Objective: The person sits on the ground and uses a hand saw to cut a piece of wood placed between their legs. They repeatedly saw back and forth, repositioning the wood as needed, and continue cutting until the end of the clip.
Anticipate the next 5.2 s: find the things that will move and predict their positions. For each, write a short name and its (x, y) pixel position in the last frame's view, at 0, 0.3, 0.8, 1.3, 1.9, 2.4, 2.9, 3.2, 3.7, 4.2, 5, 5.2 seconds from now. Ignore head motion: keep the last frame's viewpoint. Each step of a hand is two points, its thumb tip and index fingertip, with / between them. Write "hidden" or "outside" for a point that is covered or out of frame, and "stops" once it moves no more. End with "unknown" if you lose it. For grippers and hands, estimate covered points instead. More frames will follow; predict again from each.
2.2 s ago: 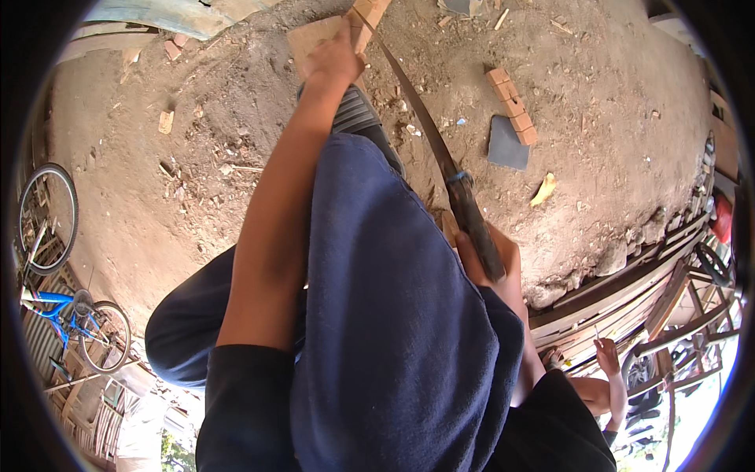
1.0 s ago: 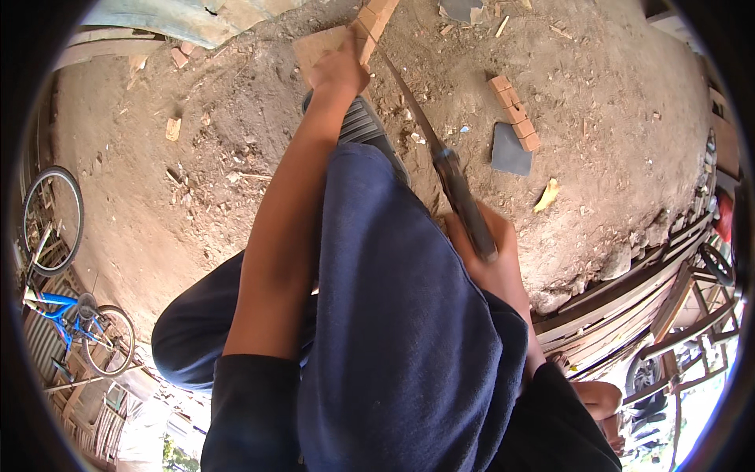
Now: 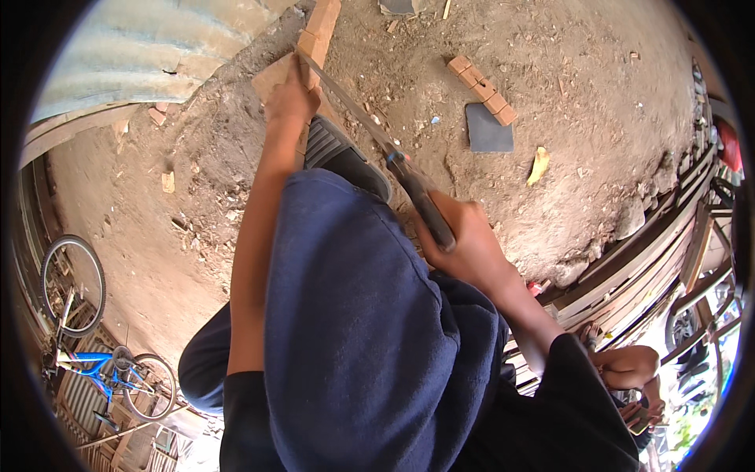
hand saw with dark handle: (375, 133) (370, 130) (392, 150) (384, 135) (396, 141) (379, 125) (401, 162) (402, 162) (409, 170) (387, 150) (399, 166) (374, 135)
right hand: (423, 227)/(433, 224) (420, 219)/(428, 219) (439, 233)/(445, 231) (429, 218)/(435, 218) (434, 211)/(443, 220) (422, 200)/(427, 206) (437, 231)/(441, 236) (441, 235)/(446, 239) (441, 241)/(443, 238) (431, 223)/(438, 229) (428, 231)/(431, 232) (413, 215)/(417, 217)

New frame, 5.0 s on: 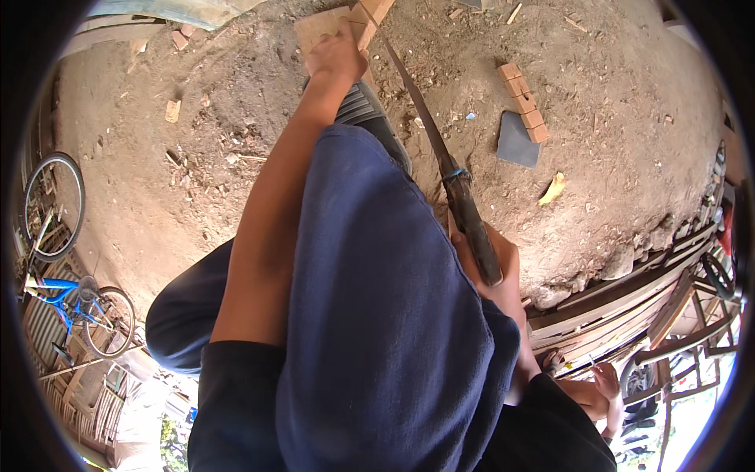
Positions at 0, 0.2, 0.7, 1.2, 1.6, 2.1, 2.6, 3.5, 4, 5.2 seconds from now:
hand saw with dark handle: (440, 149) (422, 110) (438, 154) (424, 114) (420, 109) (441, 143) (420, 99) (436, 147) (418, 99) (443, 145)
right hand: (452, 223)/(453, 224) (441, 202)/(442, 205) (448, 225)/(450, 219) (447, 206)/(447, 213) (443, 194)/(443, 202) (451, 213)/(451, 213) (443, 193)/(443, 199) (445, 220)/(449, 218) (438, 189)/(436, 188) (459, 220)/(458, 223)

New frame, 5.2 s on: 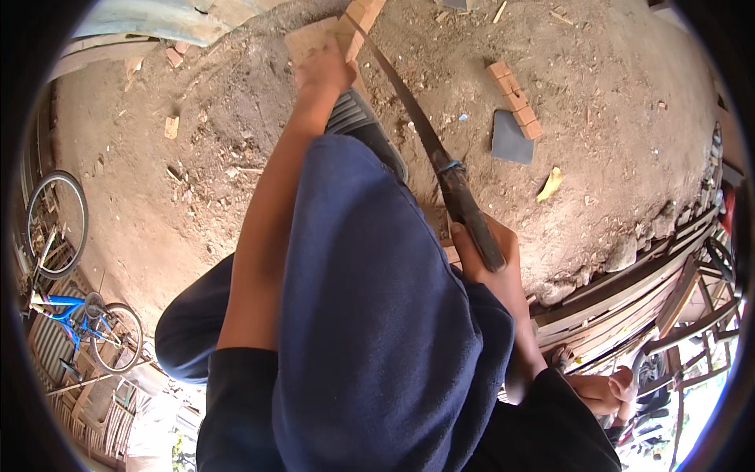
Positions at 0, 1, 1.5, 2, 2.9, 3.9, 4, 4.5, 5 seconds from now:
hand saw with dark handle: (432, 142) (424, 132) (442, 148) (488, 123) (398, 115) (411, 122) (451, 110) hidden (467, 148)
long notched wooden strip: (349, 38) (342, 34) (345, 31) (327, 48) (320, 74) (321, 66) (323, 64) (323, 54) (327, 57)
left hand: (349, 61)/(326, 37) (345, 58)/(320, 32) (351, 58)/(323, 34) (339, 66)/(310, 38) (301, 83)/(300, 51) (326, 69)/(281, 74) (330, 65)/(279, 69) (334, 65)/(272, 58) (328, 59)/(270, 61)
right hand: (452, 214)/(452, 217) (450, 221)/(454, 230) (463, 234)/(464, 237) (510, 233)/(510, 236) (437, 189)/(445, 198) (452, 202)/(457, 205) (489, 205)/(491, 209) (674, 426)/(653, 438) (476, 342)/(478, 339)

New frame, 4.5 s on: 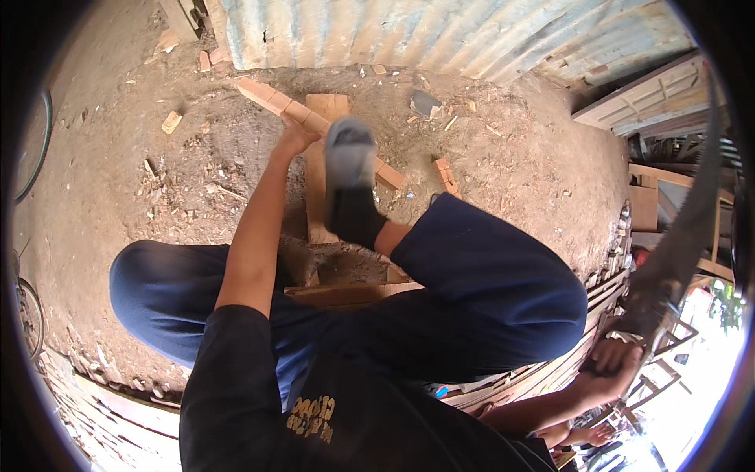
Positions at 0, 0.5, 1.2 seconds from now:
hand saw with dark handle: (687, 236) (450, 169) (346, 194)
right hand: (631, 343)/(619, 359) (454, 292)/(452, 299) (350, 239)/(356, 251)

